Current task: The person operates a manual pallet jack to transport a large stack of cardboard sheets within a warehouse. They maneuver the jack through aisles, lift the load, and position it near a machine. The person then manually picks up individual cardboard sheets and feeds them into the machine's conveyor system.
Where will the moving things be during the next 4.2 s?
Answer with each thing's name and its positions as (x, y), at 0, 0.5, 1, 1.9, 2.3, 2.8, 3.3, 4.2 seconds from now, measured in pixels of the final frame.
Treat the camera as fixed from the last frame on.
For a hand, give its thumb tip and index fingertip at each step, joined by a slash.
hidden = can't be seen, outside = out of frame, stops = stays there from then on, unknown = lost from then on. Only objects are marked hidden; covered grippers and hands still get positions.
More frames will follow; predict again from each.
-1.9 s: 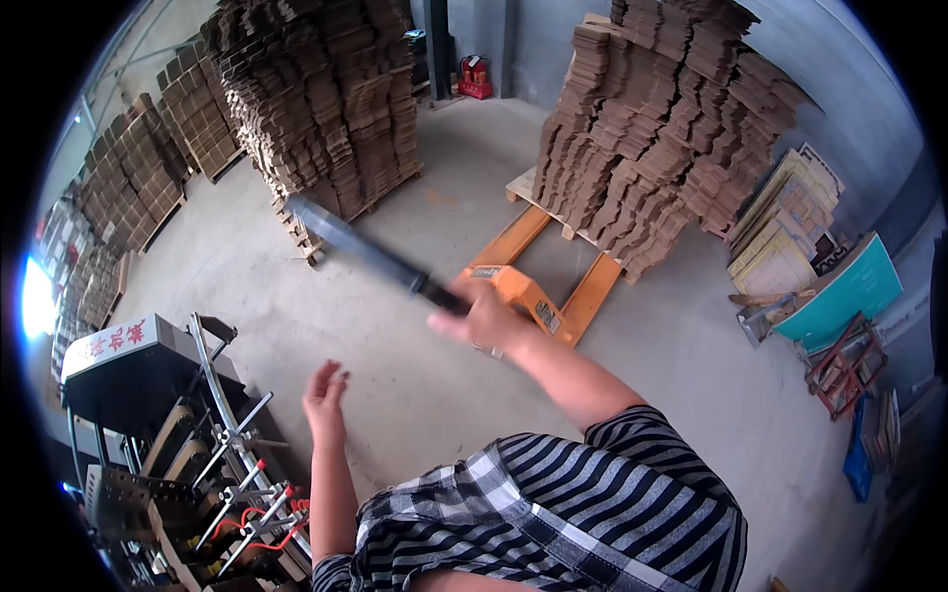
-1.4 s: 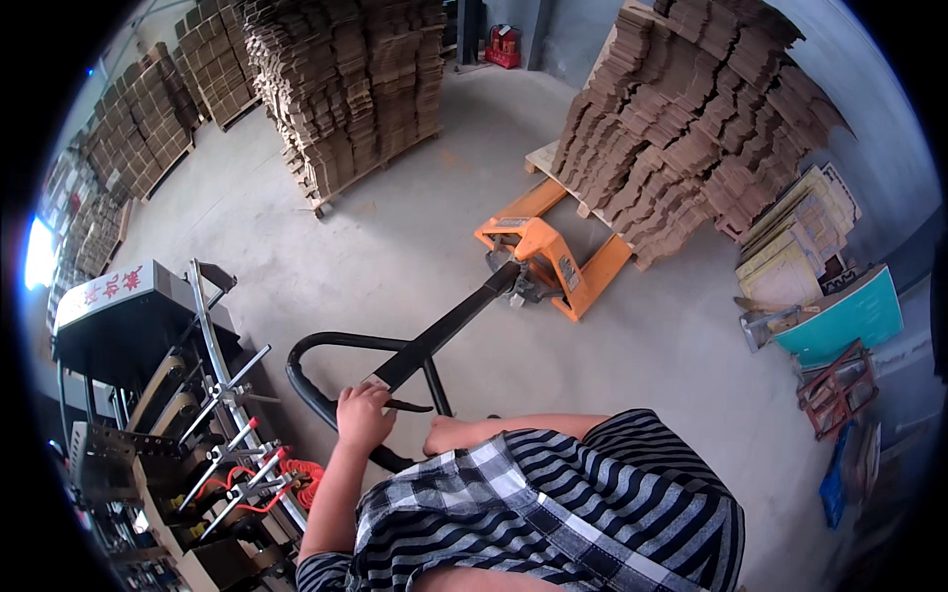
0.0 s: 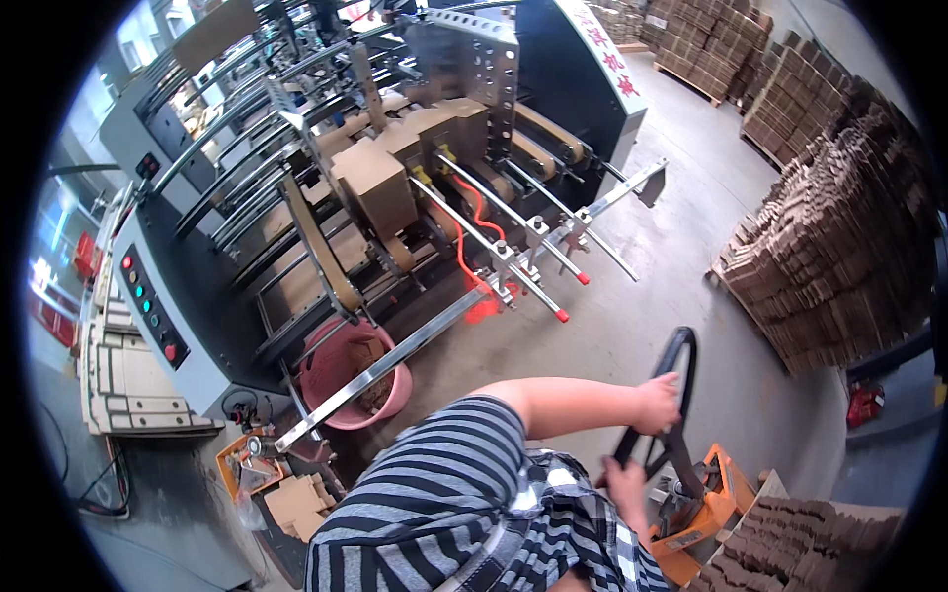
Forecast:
orange pallet jack with black handle: (702, 506) (718, 498) (748, 509) (733, 520) (737, 518) (724, 505) (755, 522) (751, 521)
left hand: (652, 426)/(663, 422) (574, 408)/(602, 393) (696, 416)/(708, 410) (613, 401)/(634, 393) (649, 413)/(647, 397) (572, 393)/(587, 382) (746, 425)/(748, 421) (713, 428)/(720, 423)
right hand: (604, 459)/(607, 467) (542, 475)/(556, 458) (619, 493)/(627, 494) (545, 451)/(558, 452) (568, 474)/(576, 475) (516, 436)/(522, 440) (675, 484)/(660, 501) (643, 491)/(631, 506)

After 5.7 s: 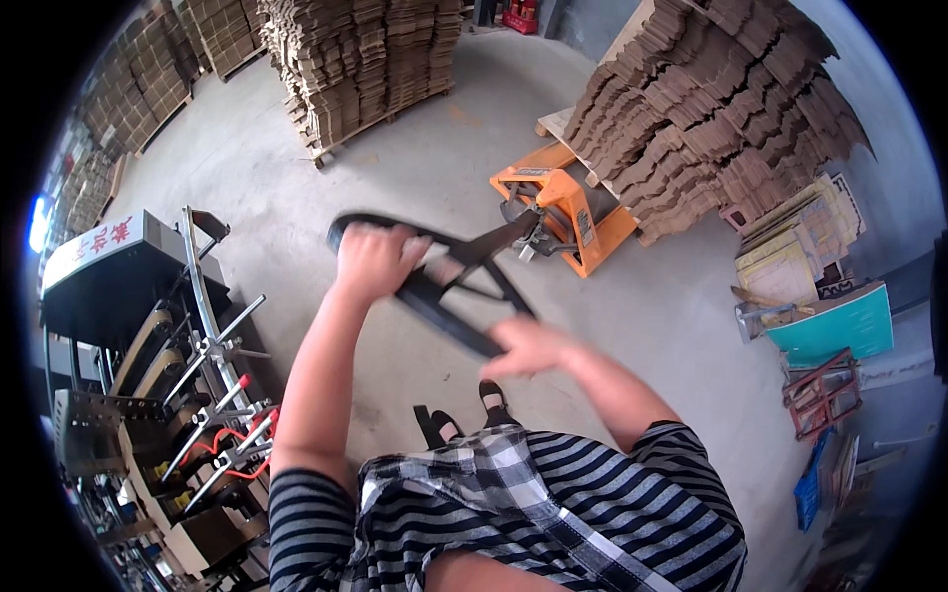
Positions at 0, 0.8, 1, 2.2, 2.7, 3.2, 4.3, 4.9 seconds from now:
orange pallet jack with black handle: (545, 207) (541, 215) (543, 209) (540, 209) (578, 185) (607, 149) (581, 88) (605, 100)
left hand: (425, 244)/(403, 248) (410, 246)/(392, 256) (424, 214)/(416, 216) (399, 400)/(385, 397) (522, 168)/(510, 124) (575, 38)/(589, 10) (624, 38)/(647, 24) (652, 47)/(670, 33)
right hand: (484, 376)/(499, 361) (463, 364)/(486, 363) (487, 334)/(503, 321) (443, 445)/(444, 441) (602, 219)/(626, 207) (654, 77)/(673, 79) (673, 75)/(687, 78) (704, 87)/(714, 91)

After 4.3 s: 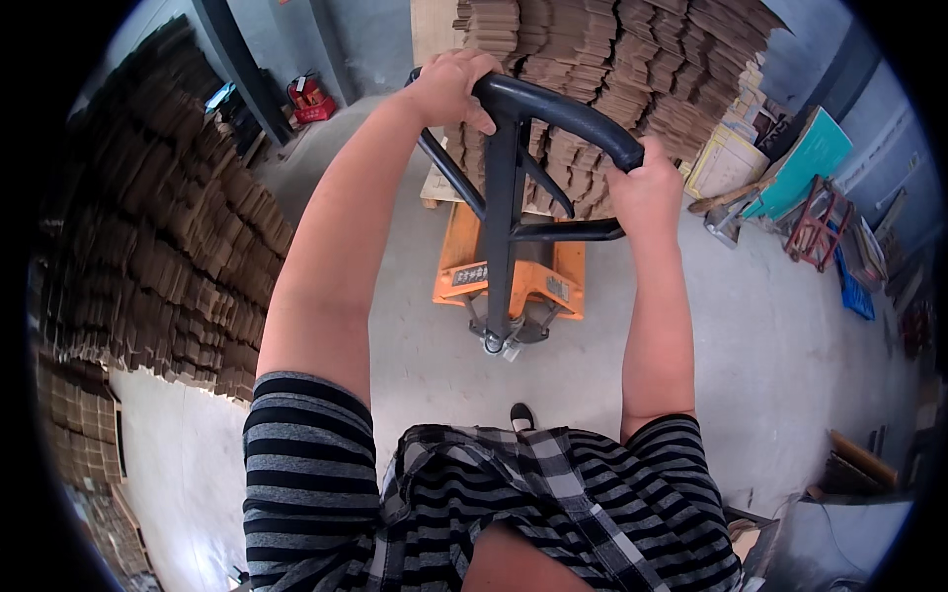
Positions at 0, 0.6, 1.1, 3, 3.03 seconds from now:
orange pallet jack with black handle: (501, 281) (527, 248) (532, 234) (523, 295) (525, 298)
left hand: (482, 123)/(499, 72) (519, 96)/(527, 53) (525, 90)/(529, 43) (514, 548)/(502, 550) (514, 545)/(502, 546)
right hand: (611, 165)/(633, 157) (636, 128)/(650, 122) (634, 112)/(647, 106) (602, 71)/(601, 60) (599, 70)/(599, 57)

